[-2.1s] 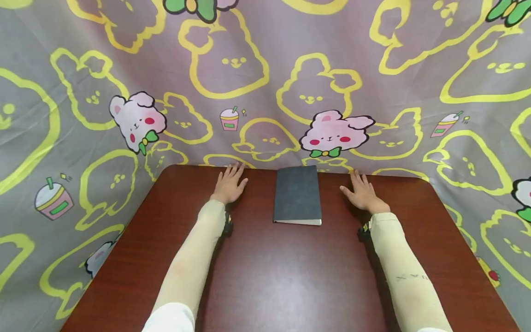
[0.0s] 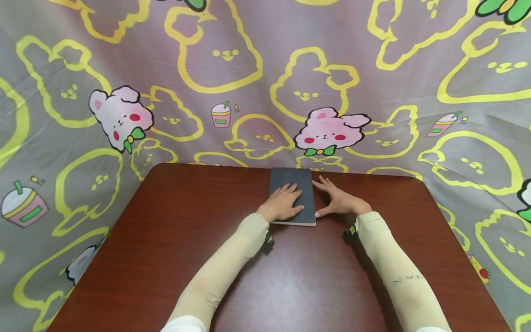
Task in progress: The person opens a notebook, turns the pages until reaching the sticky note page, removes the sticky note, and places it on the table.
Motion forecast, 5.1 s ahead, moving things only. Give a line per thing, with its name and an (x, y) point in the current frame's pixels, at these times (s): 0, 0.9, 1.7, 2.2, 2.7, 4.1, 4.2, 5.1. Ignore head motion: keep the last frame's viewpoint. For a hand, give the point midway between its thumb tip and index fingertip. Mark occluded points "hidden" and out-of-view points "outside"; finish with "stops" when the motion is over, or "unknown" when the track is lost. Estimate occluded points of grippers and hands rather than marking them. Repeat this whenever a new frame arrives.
dark-covered notebook with white pages: (292, 196) (292, 194) (291, 195) (286, 195) (281, 195) (271, 196) stops
left hand: (303, 199) (310, 183) (296, 175) (281, 172) (256, 171) (266, 194) stops

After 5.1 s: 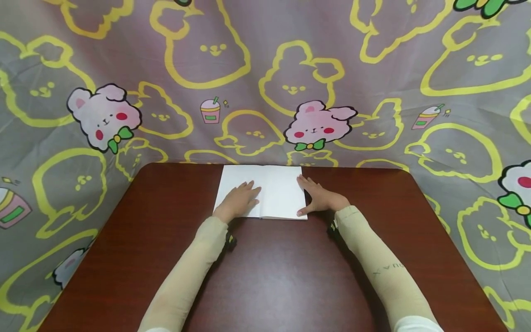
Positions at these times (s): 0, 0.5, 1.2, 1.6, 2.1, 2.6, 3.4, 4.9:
left hand: (260, 194) (274, 204) (277, 207) (273, 206) (262, 213) (261, 211) (250, 193) (213, 206)

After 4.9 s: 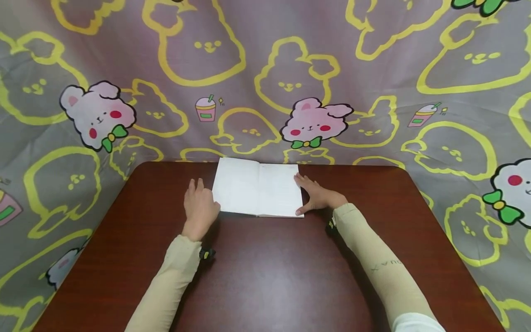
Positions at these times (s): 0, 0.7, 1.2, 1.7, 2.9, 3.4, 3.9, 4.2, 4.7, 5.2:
left hand: (208, 205) (209, 205) (238, 192) (256, 188) (255, 191) (256, 193) (265, 202) stops

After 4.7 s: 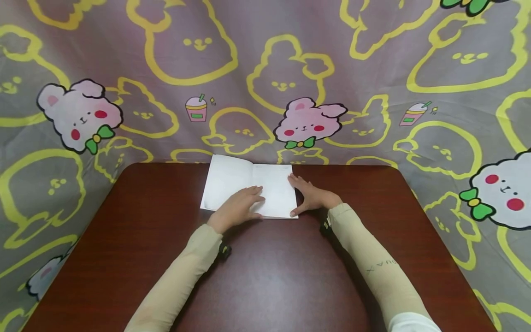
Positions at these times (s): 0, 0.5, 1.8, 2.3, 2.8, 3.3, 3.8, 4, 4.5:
left hand: (263, 209) (260, 208) (261, 213) (253, 210) (249, 204) (243, 191) (237, 184) (236, 183) (225, 187)

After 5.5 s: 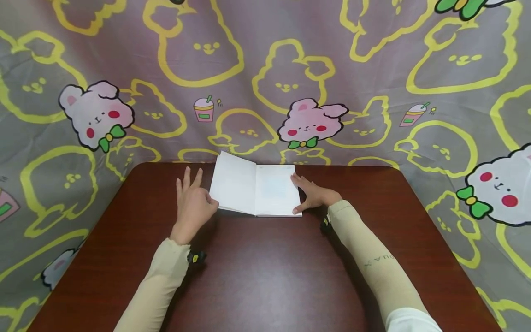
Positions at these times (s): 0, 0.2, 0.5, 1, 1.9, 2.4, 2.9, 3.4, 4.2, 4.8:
left hand: (209, 205) (207, 210) (209, 216) (229, 192) (253, 191) (251, 191) (252, 192) (259, 197) (267, 206) (263, 212)

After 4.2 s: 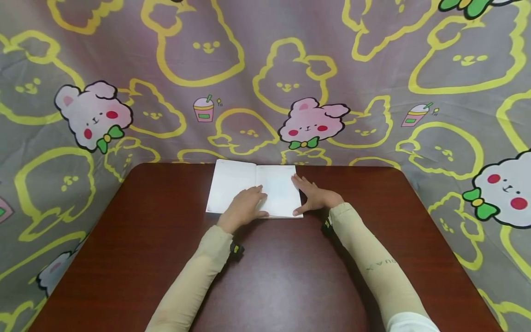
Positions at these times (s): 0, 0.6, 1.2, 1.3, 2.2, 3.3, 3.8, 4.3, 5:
left hand: (267, 207) (264, 214) (260, 213) (260, 213) (254, 210) (249, 199) (245, 189) (238, 183) (236, 188)

